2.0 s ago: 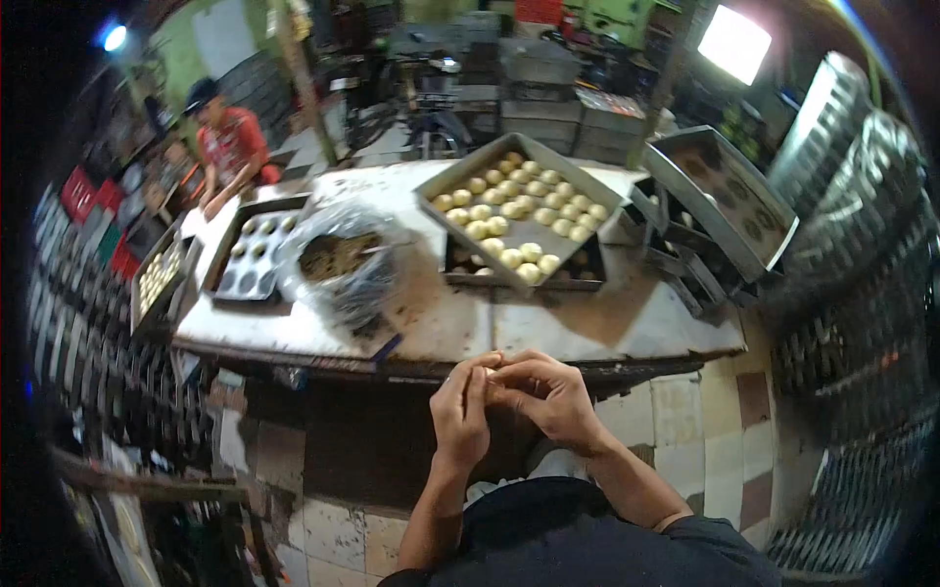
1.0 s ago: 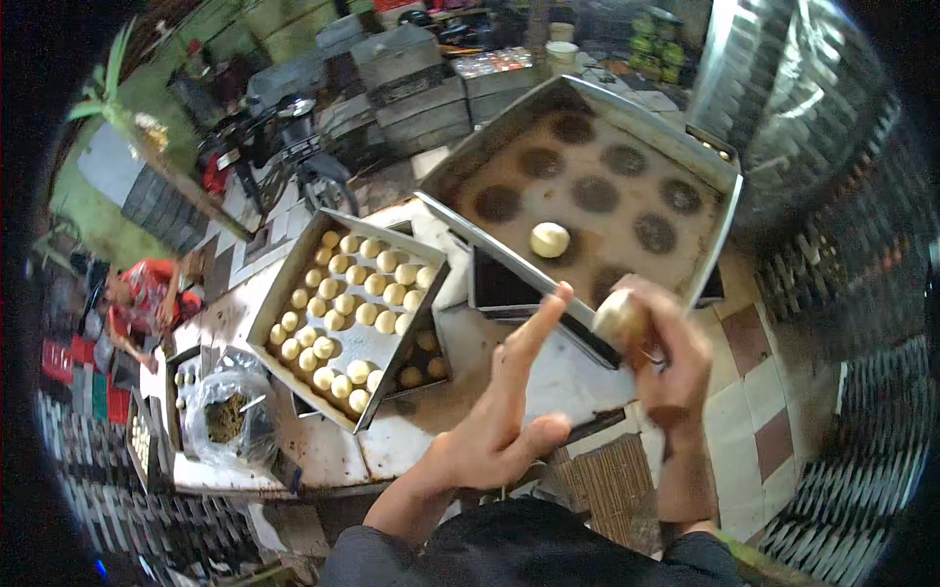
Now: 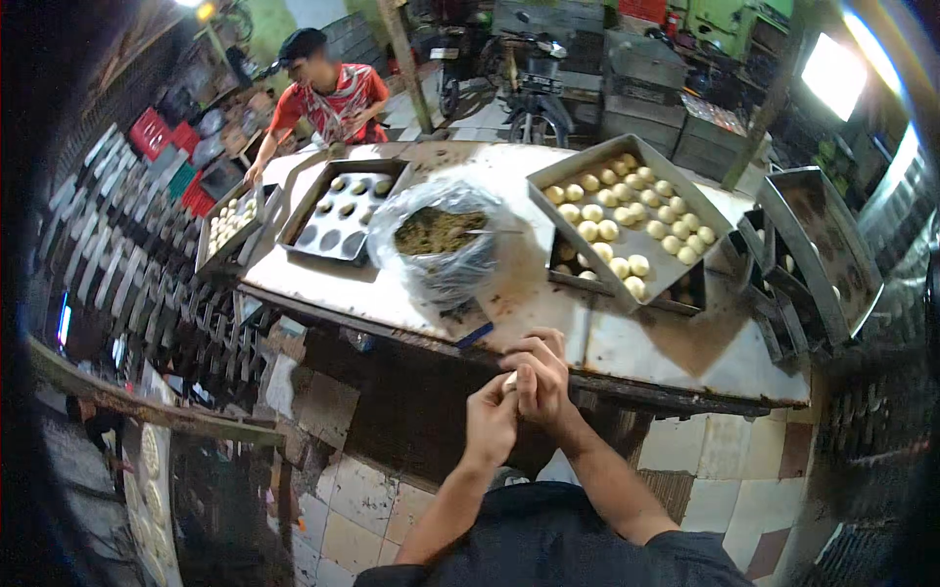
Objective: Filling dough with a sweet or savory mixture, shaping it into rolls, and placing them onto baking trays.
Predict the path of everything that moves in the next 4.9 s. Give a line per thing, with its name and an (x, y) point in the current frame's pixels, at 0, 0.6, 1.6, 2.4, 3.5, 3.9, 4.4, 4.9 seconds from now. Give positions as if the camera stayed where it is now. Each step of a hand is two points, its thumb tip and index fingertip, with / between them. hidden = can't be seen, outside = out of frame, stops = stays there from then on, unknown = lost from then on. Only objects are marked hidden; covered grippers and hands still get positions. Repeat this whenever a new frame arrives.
pale dough ball: (510, 383) (373, 381) (438, 281) (409, 372) (717, 377) (630, 354) (717, 351) (845, 285)
metal spoon: (485, 232) (473, 236) (451, 249) (484, 233) stops
left hand: (521, 384)/(529, 384) (352, 373)/(368, 371) (421, 271)/(434, 271) (394, 369)/(408, 355) (721, 361)/(724, 357) (627, 345)/(633, 340) (719, 339)/(714, 352) (789, 282)/(781, 235)
right hand: (508, 367)/(512, 358) (490, 242)/(482, 228) (462, 252)/(459, 250) (427, 389)/(406, 344) (733, 396)/(737, 382) (649, 357)/(647, 348) (718, 344)/(720, 330) (842, 294)/(848, 279)

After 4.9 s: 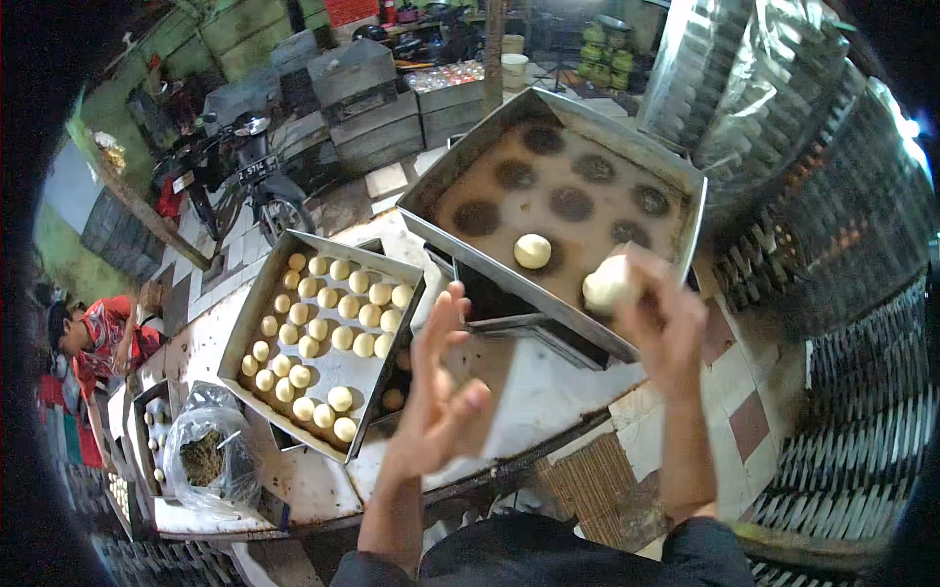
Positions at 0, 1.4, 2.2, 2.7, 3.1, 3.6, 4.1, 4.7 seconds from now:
pale dough ball: (620, 279) (638, 229) stops
pale dough ball: (341, 398) outside (255, 527) (234, 475) (216, 520) outside outside (420, 532)
metal spoon: (228, 442) (237, 424) (236, 453) (236, 472) (227, 440) stops
left hand: (470, 385)/(437, 303) outside/(279, 579) (244, 522)/(257, 517) (223, 482)/(230, 471) (212, 532)/(217, 517) outside outside (402, 536)/(423, 523)
right hand: (618, 300)/(624, 262) (244, 423)/(237, 408) (230, 453)/(227, 454) (235, 472)/(233, 470) (231, 457)/(222, 447) outside outside (426, 536)/(414, 529)

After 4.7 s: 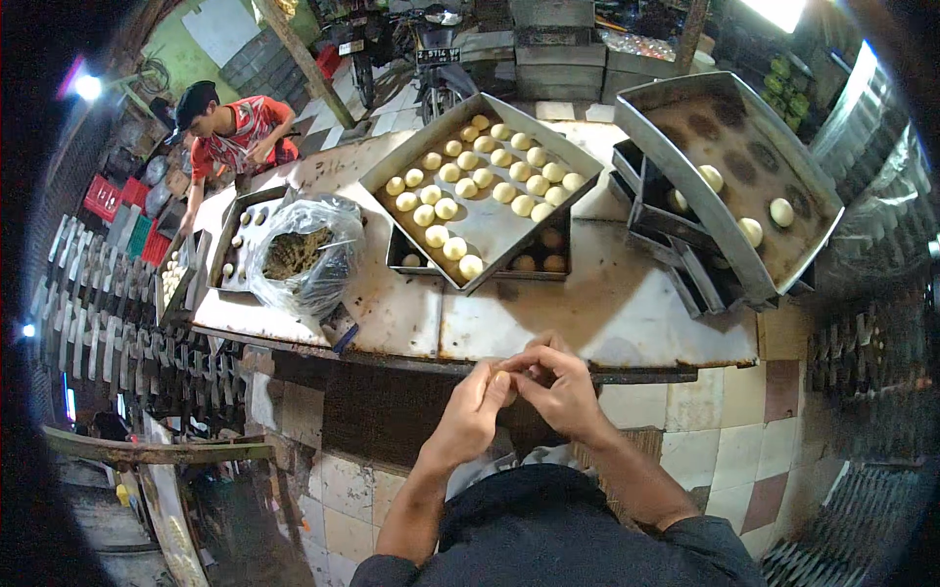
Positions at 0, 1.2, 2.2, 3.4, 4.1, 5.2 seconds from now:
pale dough ball: (508, 376) (803, 198) stops
pale dough ball: (470, 267) (458, 247) (317, 418) (296, 315) (278, 316) (579, 350)
metal spoon: (338, 244) (338, 244) (338, 244) (320, 267) (319, 247) (334, 245)
left hand: (495, 366)/(516, 367) (475, 273)/(480, 265) (313, 413)/(326, 405) (291, 314)/(303, 314) (260, 326)/(276, 310) (578, 341)/(570, 320)
right hand: (513, 381)/(508, 366) (806, 191)/(807, 183) (322, 372)/(325, 367) (322, 267)/(322, 268) (322, 259)/(318, 249) (598, 368)/(600, 344)

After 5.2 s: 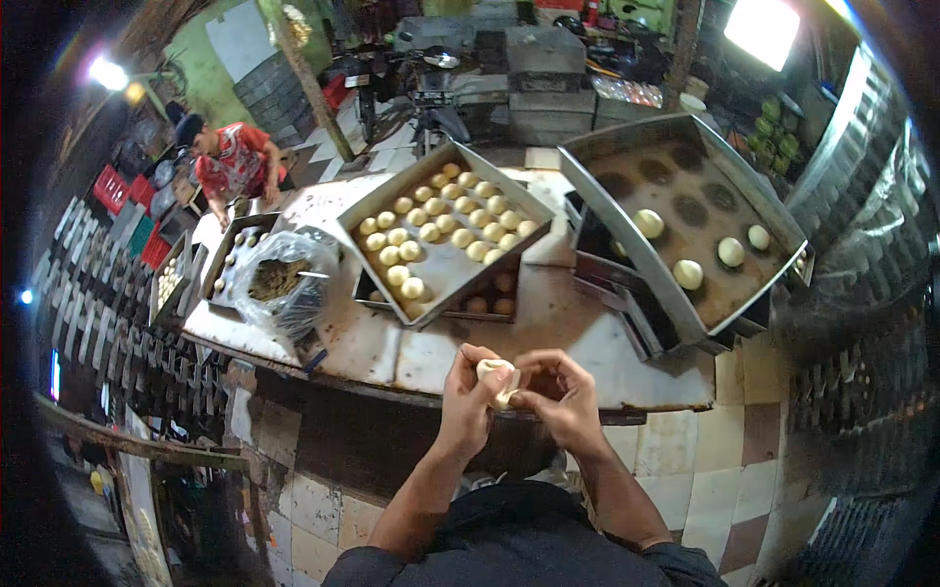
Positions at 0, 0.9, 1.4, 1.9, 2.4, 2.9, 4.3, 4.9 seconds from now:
pale dough ball: (496, 382) (408, 377) (564, 281) (695, 196) (689, 203) stops
pale dough ball: (413, 288) (413, 288) (413, 288) (421, 276) (386, 329) (278, 422) (293, 310) (243, 343)
metal spoon: (311, 274) (311, 274) (311, 274) (311, 274) (311, 274) (311, 274) (291, 301) (316, 274)
left hand: (494, 373)/(492, 354) (392, 359)/(415, 358) (517, 314)/(518, 316) (452, 279)/(441, 259) (385, 322)/(392, 324) (273, 415)/(287, 409) (285, 315)/(295, 313) (238, 341)/(253, 333)
right hand: (512, 399)/(515, 378) (401, 366)/(399, 356) (523, 329)/(529, 309) (709, 198)/(714, 174) (541, 301)/(535, 298) (278, 387)/(278, 383) (301, 305)/(297, 302) (257, 354)/(244, 324)

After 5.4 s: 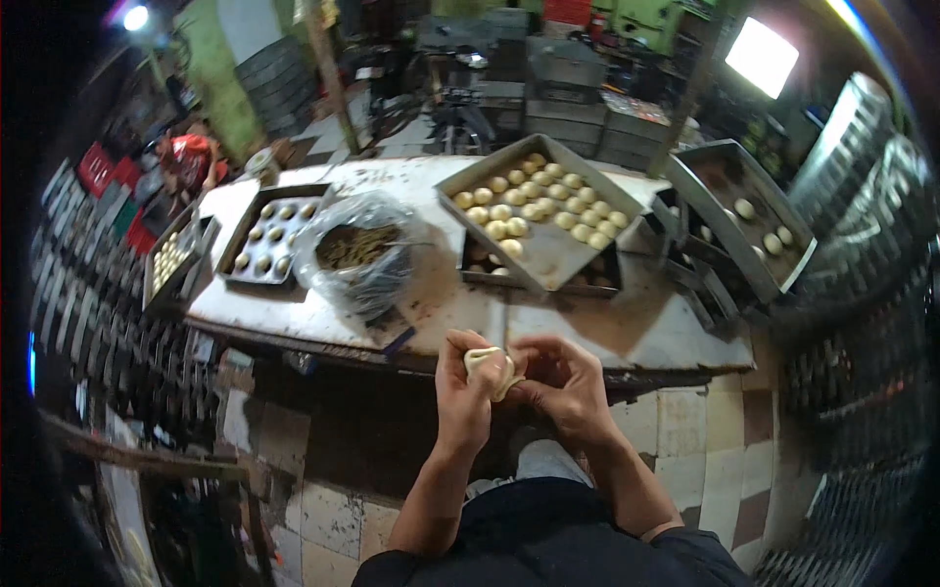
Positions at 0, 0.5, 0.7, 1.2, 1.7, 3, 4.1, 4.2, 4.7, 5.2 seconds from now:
pale dough ball: (491, 371) (689, 347) (690, 327) (642, 301) (711, 240) (758, 203) stops
pale dough ball: (511, 248) (511, 248) (511, 248) (511, 248) (511, 248) (432, 433) (340, 329) (335, 331) (359, 281) (327, 278)
metal spoon: (407, 244) (407, 244) (407, 244) (407, 244) (407, 244) (407, 244) (377, 274) (388, 268) (377, 288) (377, 245)
left hand: (488, 358)/(487, 333) (686, 337)/(689, 328) (690, 322)/(688, 316) (639, 286)/(636, 301) (651, 229)/(645, 209) (426, 429)/(440, 424) (347, 331)/(359, 333) (344, 330)/(357, 333) (357, 286)/(370, 288) (317, 292)/(339, 283)
right hand: (513, 388)/(511, 360) (691, 351)/(695, 339) (693, 333)/(695, 323) (638, 295)/(632, 276) (711, 249)/(701, 239) (436, 392)/(436, 389) (385, 273)/(388, 273) (391, 270)/(394, 271) (374, 288)/(376, 289) (389, 256)/(381, 242)

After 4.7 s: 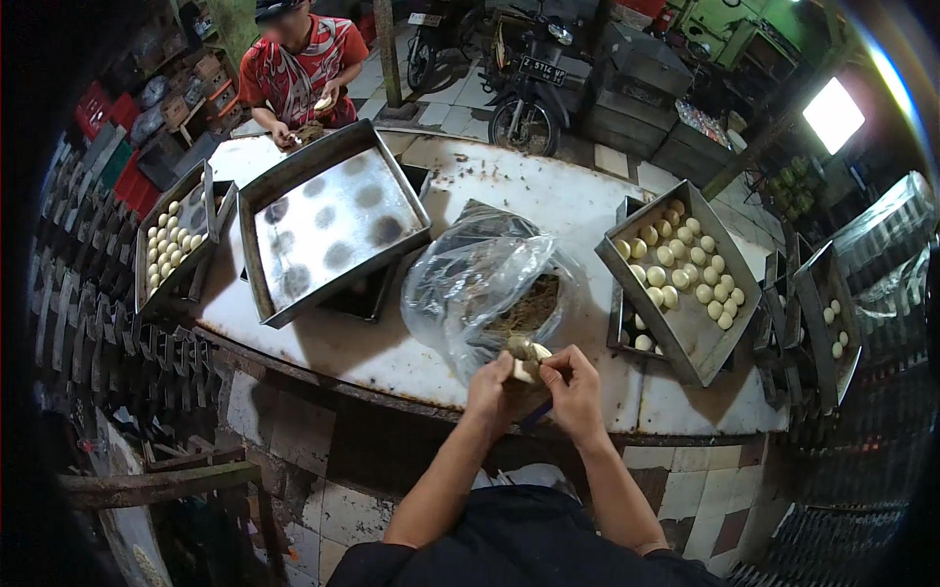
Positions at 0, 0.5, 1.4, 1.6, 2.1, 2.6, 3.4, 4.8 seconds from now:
pale dough ball: (527, 362) (513, 384) (694, 576) (727, 567) (787, 494) (814, 420) (830, 302) hidden
pale dough ball: (703, 293) (703, 293) (703, 293) (703, 293) (703, 293) (703, 293) (714, 308) (420, 415)
metal spoon: (538, 362) (539, 304) (584, 309) (584, 309) (584, 309) (584, 309) (584, 309) (548, 297)
left hand: (505, 354)/(521, 356) (474, 379)/(502, 364) (686, 565)/(685, 546) (713, 548)/(718, 529) (771, 480)/(765, 479) (810, 418)/(804, 416) (714, 302)/(708, 303) (415, 407)/(426, 404)
right hand: (540, 368)/(543, 370) (559, 325)/(548, 303) (686, 557)/(690, 548) (714, 549)/(721, 542) (772, 482)/(775, 476) (807, 421)/(793, 402) (817, 387)/(813, 386) (558, 302)/(562, 288)

